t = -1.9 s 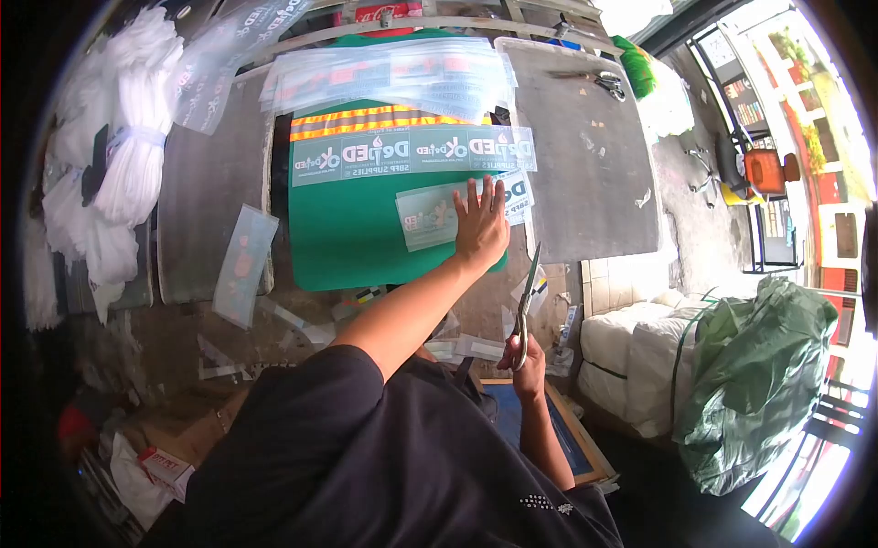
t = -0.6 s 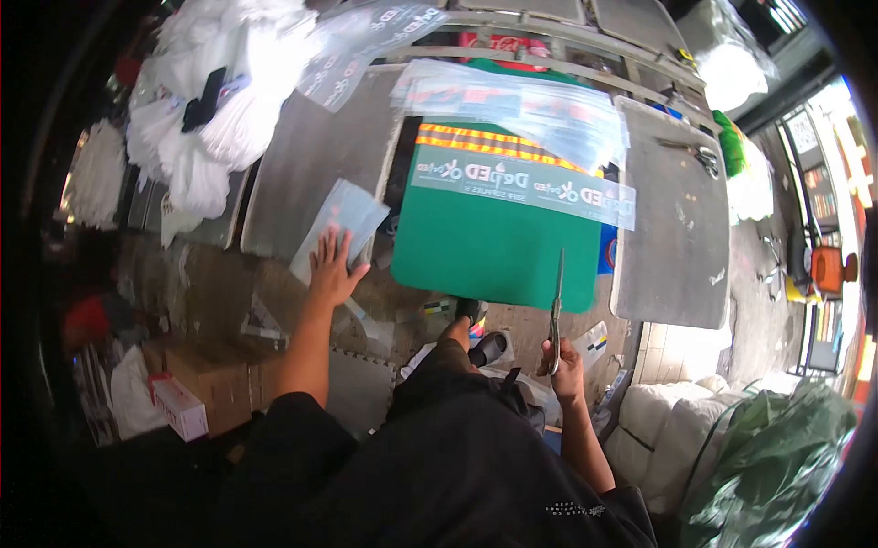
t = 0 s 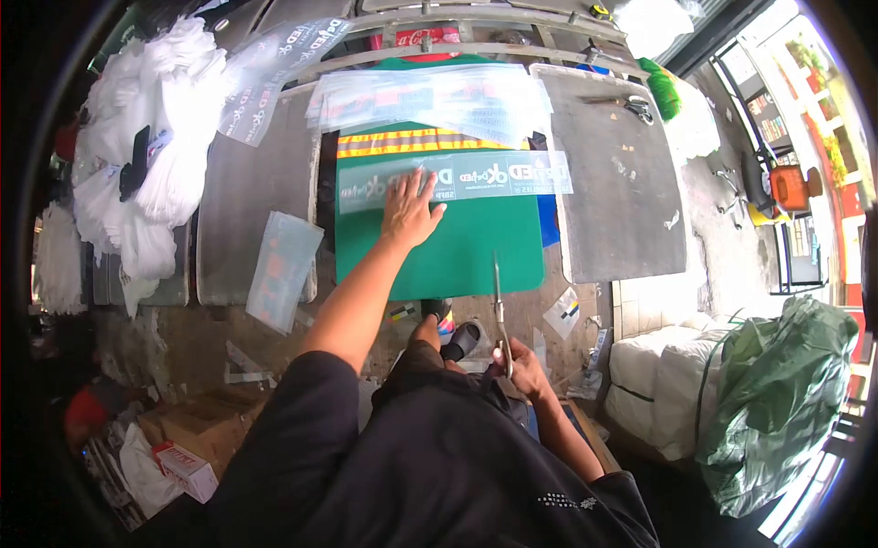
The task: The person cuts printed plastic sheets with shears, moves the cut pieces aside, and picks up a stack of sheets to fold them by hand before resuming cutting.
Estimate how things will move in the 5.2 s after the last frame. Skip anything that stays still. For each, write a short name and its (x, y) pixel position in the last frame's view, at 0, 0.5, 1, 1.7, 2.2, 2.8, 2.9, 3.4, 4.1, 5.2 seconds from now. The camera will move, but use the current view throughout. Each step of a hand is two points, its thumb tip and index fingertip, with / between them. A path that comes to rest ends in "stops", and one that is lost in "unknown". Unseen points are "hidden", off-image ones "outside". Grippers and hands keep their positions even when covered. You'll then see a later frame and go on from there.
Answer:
large metal shears: (501, 318) (477, 326) (461, 298) (452, 263) (519, 284) (548, 311) (541, 303) (509, 283) (561, 233) (532, 302)
printed translucent plastic sheet: (454, 178) (441, 233) (441, 232) (442, 236) (458, 228) (470, 257) (448, 273) (223, 243) (284, 268) (284, 268)
printed translucent plastic sheet: hidden hidden hidden hidden hidden hidden hidden hidden (423, 86) (451, 209)
left hand: (442, 204)/(433, 169) (427, 257)/(417, 224) (431, 266)/(414, 220) (417, 262)/(411, 219) (468, 240)/(469, 202) (493, 308)/(504, 248) (460, 305)/(478, 265) (222, 281)/(208, 253) (412, 106)/(408, 75) (443, 235)/(438, 224)
right hand: (492, 348)/(495, 354) (476, 352)/(479, 359) (454, 318)/(462, 330) (446, 279)/(451, 294) (512, 312)/(510, 324) (542, 332)/(536, 342) (536, 325)/(531, 337) (507, 310)/(505, 320) (552, 257)/(547, 271) (523, 340)/(528, 345)

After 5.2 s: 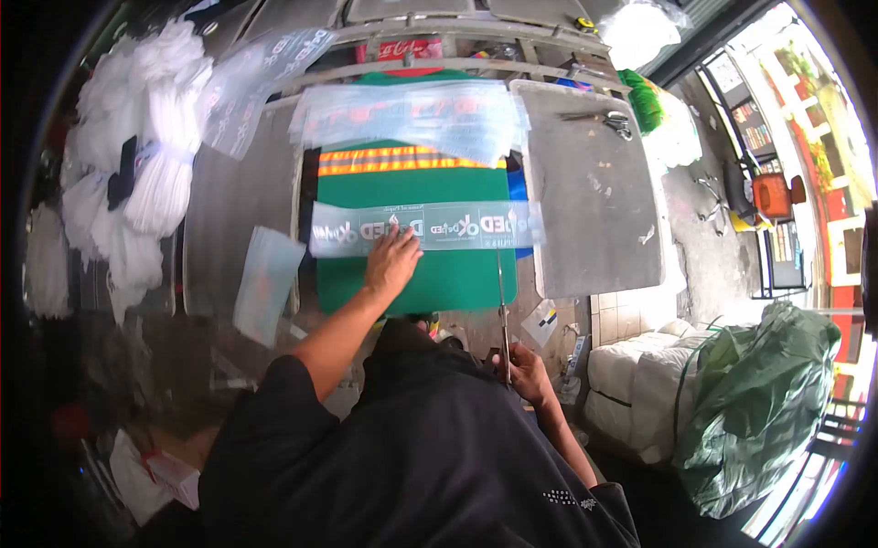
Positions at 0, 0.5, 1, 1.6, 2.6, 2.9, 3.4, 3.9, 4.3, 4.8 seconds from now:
large metal shears: (503, 318) (462, 360) (437, 323) (433, 305) (558, 308) (542, 319) (510, 313) (533, 281) (491, 260) (485, 264)
printed translucent plastic sheet: (427, 227) (427, 246) (430, 241) (433, 249) (474, 252) (463, 264) (268, 262) (267, 286) (261, 273) (261, 273)
left hand: (419, 253)/(414, 242) (413, 279)/(408, 254) (417, 289)/(404, 252) (414, 289)/(399, 249) (532, 269)/(520, 227) (491, 315)/(486, 254) (251, 312)/(246, 281) (304, 259)/(276, 240) (394, 119)/(391, 96) (391, 125)/(389, 126)
right hand: (494, 354)/(500, 358) (466, 385)/(469, 390) (433, 342)/(437, 352) (425, 322)/(432, 335) (550, 330)/(537, 337) (536, 341)/(523, 348) (510, 333)/(500, 340) (525, 304)/(520, 315) (483, 275)/(491, 287) (478, 299)/(489, 304)

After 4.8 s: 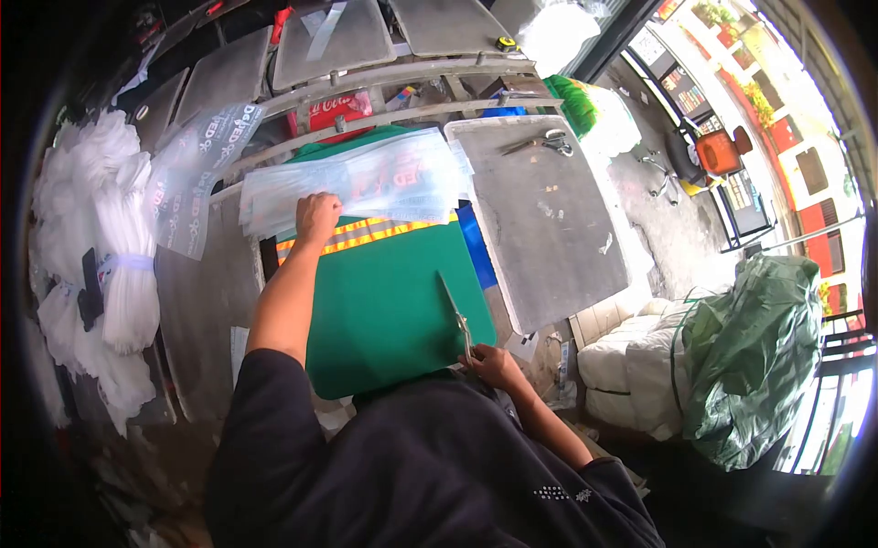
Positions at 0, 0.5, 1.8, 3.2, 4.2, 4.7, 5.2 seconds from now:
large metal shears: (460, 321) (482, 380) (426, 382) (526, 380) (451, 346) (471, 287) (464, 304)
printed translucent plastic sheet: (354, 184) (391, 311) (394, 334) (452, 308) (238, 393) (263, 385) (263, 385)
left hand: (338, 203)/(336, 204) (395, 333)/(388, 323) (401, 357)/(379, 321) (500, 308)/(487, 277) (235, 422)/(215, 399) (295, 275)/(277, 252) (338, 205)/(334, 206)
right hand: (462, 356)/(473, 355) (486, 413)/(488, 408) (427, 406)/(434, 410) (519, 402)/(520, 412) (451, 375)/(457, 378) (464, 314)/(470, 324) (457, 334)/(465, 342)

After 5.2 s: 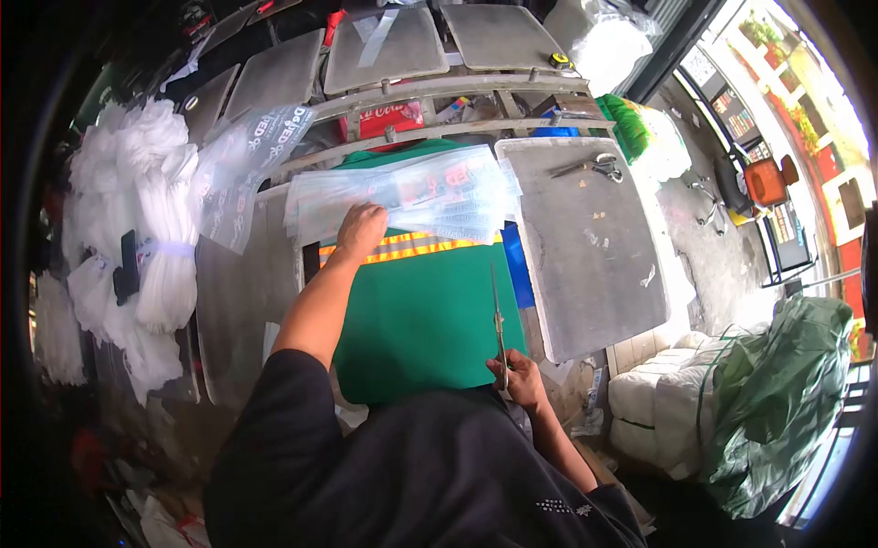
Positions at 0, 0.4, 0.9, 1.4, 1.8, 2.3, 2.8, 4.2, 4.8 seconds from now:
large metal shears: (499, 329) (492, 374) (473, 398) (471, 387) (459, 372) (459, 364) (572, 378) (487, 319) (465, 296)
printed translucent plastic sheet: (401, 197) (433, 308) (438, 320) (438, 317) (438, 318) (381, 343) (485, 299) (289, 366) (285, 368)
left hand: (384, 217)/(380, 217) (418, 351)/(413, 346) (426, 367)/(422, 362) (438, 366)/(416, 330) (437, 366)/(412, 330) (411, 360)/(404, 331) (535, 310)/(522, 280) (295, 395)/(273, 379) (386, 207)/(381, 177)
right hand: (488, 358)/(496, 365) (498, 407)/(504, 403) (479, 422)/(480, 430) (471, 412)/(483, 417) (459, 393)/(467, 400) (459, 386)/(469, 393) (565, 399)/(559, 407) (485, 349)/(491, 360) (460, 324)/(461, 331)

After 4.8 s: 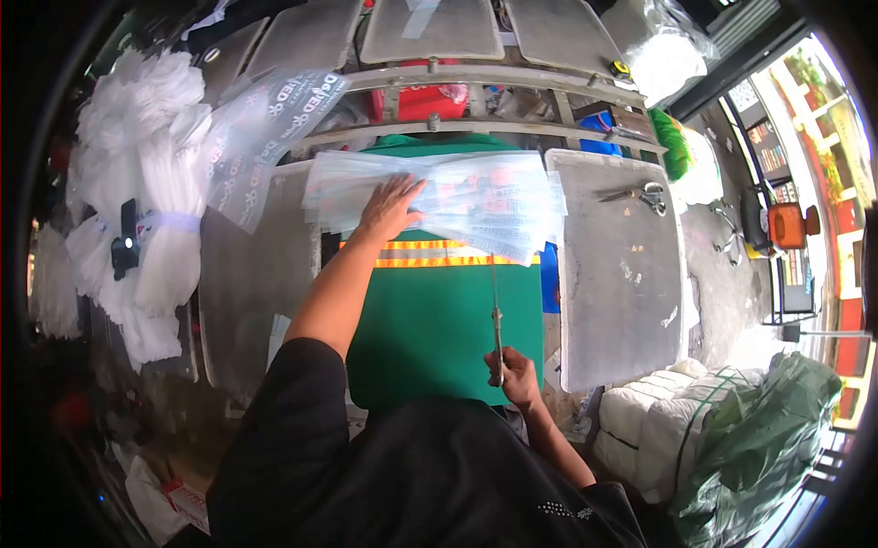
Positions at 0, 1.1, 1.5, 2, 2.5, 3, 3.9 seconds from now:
large metal shears: (497, 323) (496, 406) (481, 406) (481, 400) (472, 377) (525, 383) (531, 385)
printed translucent plastic sheet: (431, 186) (450, 297) (454, 317) (453, 316) (455, 319) (466, 317) (423, 363)
left hand: (422, 208)/(421, 174) (436, 341)/(436, 334) (446, 372)/(443, 363) (441, 371)/(436, 342) (439, 371)/(435, 343) (490, 353)/(492, 322) (464, 402)/(448, 372)
right hand: (489, 353)/(487, 358) (495, 436)/(497, 439) (480, 430)/(481, 433) (476, 419)/(479, 423) (467, 394)/(473, 401) (517, 411)/(519, 419) (528, 408)/(530, 414)

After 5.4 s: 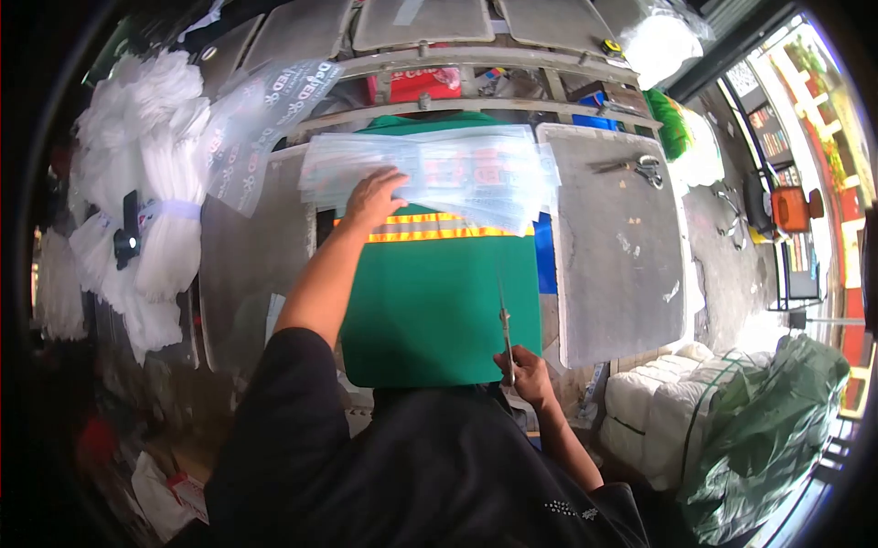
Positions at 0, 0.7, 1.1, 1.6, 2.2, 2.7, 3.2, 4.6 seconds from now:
large metal shears: (505, 323) (493, 374) (478, 391) (467, 379) (458, 363) (453, 347) (559, 375) (529, 317)
printed translucent plastic sheet: (428, 167) (445, 309) (441, 325) (439, 327) (435, 325) (382, 346) (497, 300) (290, 351)
left hand: (402, 198)/(404, 172) (430, 336)/(431, 321) (431, 348)/(423, 316) (431, 348)/(422, 317) (431, 347)/(420, 316) (426, 345)/(418, 315) (546, 301)/(528, 267) (317, 351)/(286, 335)
right hand: (498, 353)/(503, 359) (495, 409)/(500, 407) (482, 421)/(486, 421) (464, 399)/(472, 406) (457, 380)/(463, 390) (455, 372)/(463, 378) (551, 398)/(543, 403) (522, 350)/(521, 357)

